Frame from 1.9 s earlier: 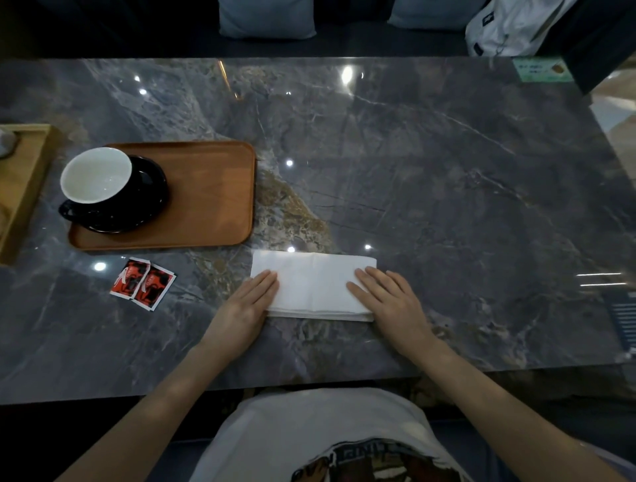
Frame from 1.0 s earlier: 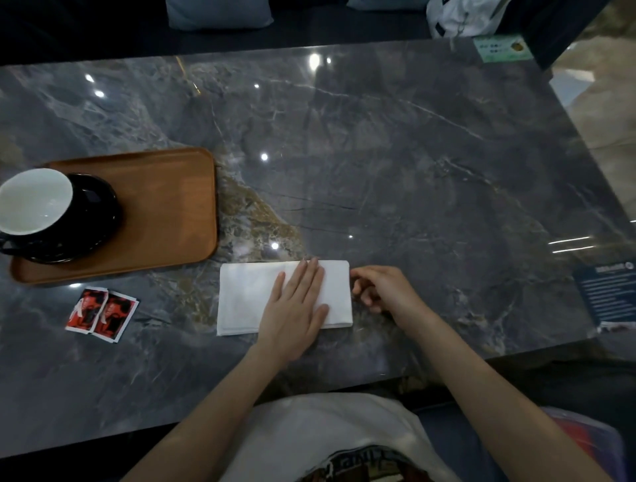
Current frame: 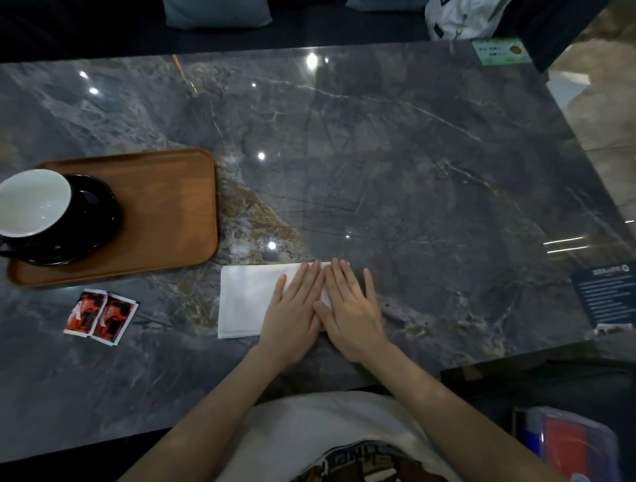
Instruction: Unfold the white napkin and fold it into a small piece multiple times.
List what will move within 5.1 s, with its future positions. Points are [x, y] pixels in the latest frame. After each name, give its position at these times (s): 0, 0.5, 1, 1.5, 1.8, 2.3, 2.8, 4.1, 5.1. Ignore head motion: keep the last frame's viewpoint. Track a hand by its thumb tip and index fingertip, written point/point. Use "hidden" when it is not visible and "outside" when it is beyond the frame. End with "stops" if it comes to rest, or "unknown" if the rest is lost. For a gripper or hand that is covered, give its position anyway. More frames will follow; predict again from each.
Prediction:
white napkin: [284, 299] [291, 298] [283, 299] [286, 299] [287, 298] [280, 301] [255, 298] [248, 298] [258, 295]
left hand: [319, 305]/[317, 272] [264, 283]/[264, 271] [257, 289]/[242, 267] [288, 312]/[278, 285] [294, 310]/[281, 284] [328, 336]/[291, 277] [272, 307]/[278, 306] [251, 301]/[238, 277] [247, 302]/[233, 272]
right hand: [319, 295]/[329, 276] [330, 273]/[330, 258] [306, 293]/[332, 265] [325, 291]/[349, 248] [329, 284]/[342, 263] [330, 265]/[339, 271] [294, 245]/[275, 246] [255, 281]/[254, 261] [256, 334]/[268, 307]

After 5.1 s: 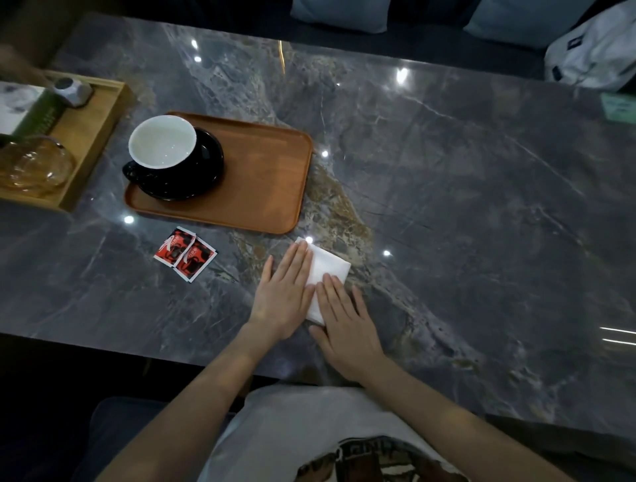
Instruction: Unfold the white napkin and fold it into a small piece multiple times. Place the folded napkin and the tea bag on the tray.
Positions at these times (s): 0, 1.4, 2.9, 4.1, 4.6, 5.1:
white napkin: [321, 279] [304, 241] [276, 151] stops
red and black tea bag: [175, 246] [175, 246] [175, 246] [177, 244] [178, 245] [203, 214]
red and black tea bag: [195, 259] [195, 259] [195, 259] [195, 259] [200, 262] [243, 222]
left hand: [310, 282]/[303, 251] [298, 241]/[283, 196] [257, 141]/[248, 139] [173, 254]/[161, 241] [178, 255]/[167, 243] [195, 212]/[197, 204]
right hand: [313, 313]/[324, 293] [311, 220]/[306, 211] [300, 147]/[308, 153] [188, 260]/[208, 229] [192, 264]/[208, 244] [257, 217]/[254, 221]

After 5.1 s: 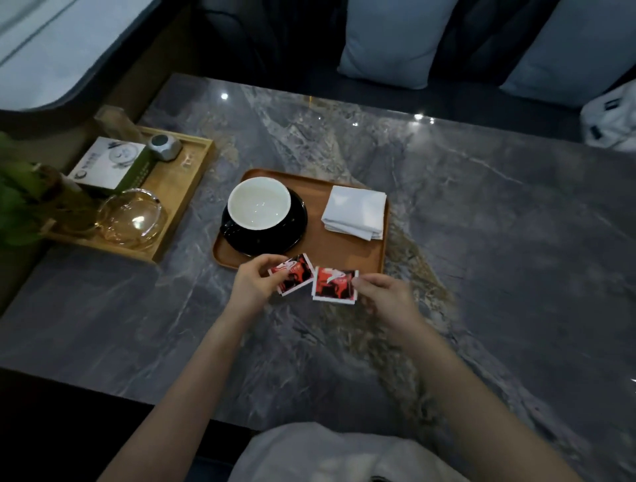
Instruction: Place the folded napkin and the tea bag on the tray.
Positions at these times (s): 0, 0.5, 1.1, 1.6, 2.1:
red and black tea bag: [293, 274] [325, 261] [347, 272] [352, 276] [354, 276]
red and black tea bag: [335, 285] [355, 274] [354, 278] hidden hidden
left hand: [285, 272]/[286, 263] [318, 252]/[323, 244] [345, 260]/[340, 254] [349, 264]/[343, 257] [348, 253]/[342, 253]
right hand: [350, 281]/[351, 286] [372, 265]/[371, 270] [372, 273]/[376, 271] [373, 279]/[375, 275] [388, 261]/[383, 262]

